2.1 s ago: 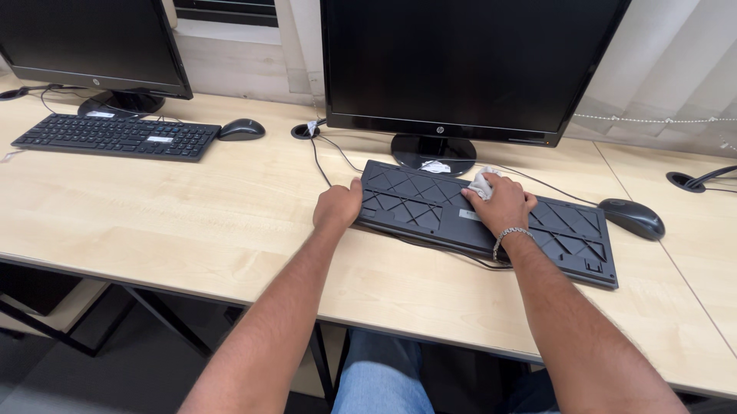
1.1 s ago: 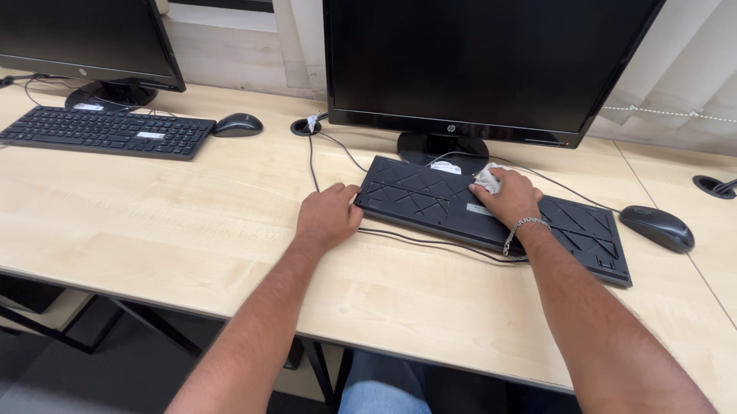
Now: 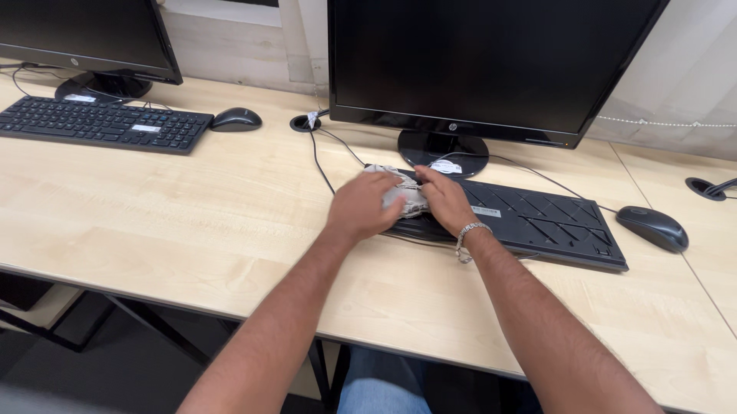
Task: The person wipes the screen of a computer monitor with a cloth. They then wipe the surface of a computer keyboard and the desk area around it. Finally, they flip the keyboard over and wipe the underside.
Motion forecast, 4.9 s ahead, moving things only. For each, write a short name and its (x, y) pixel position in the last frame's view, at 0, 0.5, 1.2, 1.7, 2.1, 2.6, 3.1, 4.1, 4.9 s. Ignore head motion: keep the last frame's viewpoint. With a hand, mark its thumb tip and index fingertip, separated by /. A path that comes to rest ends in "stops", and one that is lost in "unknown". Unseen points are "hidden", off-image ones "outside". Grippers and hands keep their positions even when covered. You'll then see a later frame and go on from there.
white cleaning cloth: (400, 191) (401, 184) (372, 170) (378, 171) (375, 195) (375, 175) (377, 179) (375, 186) (380, 178)
left hand: (401, 201)/(397, 177) (406, 203)/(391, 179) (389, 186)/(377, 164) (381, 178)/(370, 158) (373, 195)/(368, 197) (376, 182)/(367, 166) (377, 181)/(369, 168) (381, 195)/(364, 174) (392, 180)/(376, 167)
right hand: (426, 186)/(418, 168) (431, 184)/(422, 178) (404, 208)/(406, 185) (407, 202)/(402, 188) (405, 199)/(402, 186) (405, 199)/(401, 189) (406, 201)/(401, 187) (414, 198)/(411, 183) (412, 204)/(409, 190)

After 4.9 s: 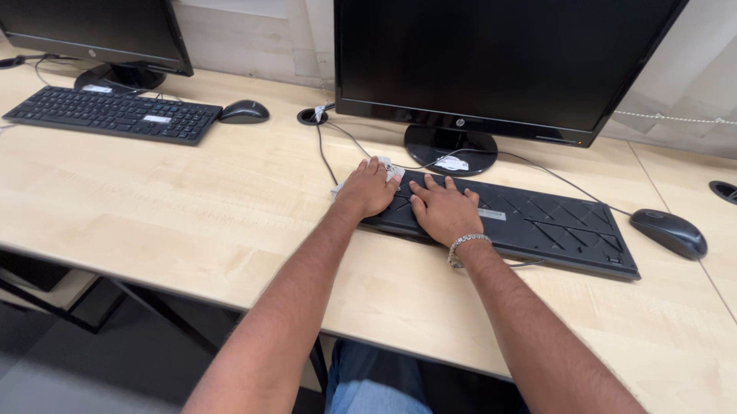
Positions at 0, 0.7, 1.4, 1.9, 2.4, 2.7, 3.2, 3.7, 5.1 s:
white cleaning cloth: (385, 174) (411, 175) (388, 172) (385, 171) (397, 174) (466, 184) (448, 180) (503, 187) (566, 193)
left hand: (396, 176)/(381, 162) (367, 166)/(363, 148) (370, 165)/(364, 168) (370, 174)/(372, 163) (365, 174)/(366, 164) (363, 173)/(364, 163) (364, 173)/(364, 164) (360, 172)/(361, 162) (503, 203)/(485, 183)
right hand: (415, 200)/(413, 186) (436, 194)/(418, 176) (386, 171)/(379, 164) (391, 171)/(387, 167) (407, 177)/(399, 170) (481, 189)/(471, 180) (458, 184)/(455, 181) (509, 196)/(510, 187) (563, 204)/(567, 193)

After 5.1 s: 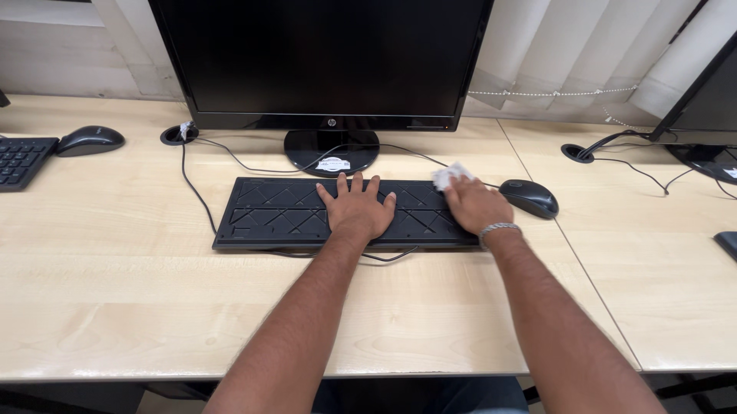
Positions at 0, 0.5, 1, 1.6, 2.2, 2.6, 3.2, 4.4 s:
white cleaning cloth: (451, 177) (458, 180) (466, 192) (482, 219) (487, 232) (439, 229) (424, 212) (305, 220)
left hand: (391, 196)/(375, 179) (390, 194)/(391, 183) (448, 245)/(424, 197) (449, 248)/(422, 196) (417, 257)/(400, 205) (398, 255)/(386, 207) (326, 229)/(321, 200) (267, 216)/(264, 191)
right hand: (448, 188)/(453, 176) (463, 188)/(470, 177) (463, 206)/(474, 192) (476, 237)/(488, 220) (476, 256)/(489, 239) (442, 253)/(445, 239) (417, 225)/(426, 215) (289, 256)/(290, 220)

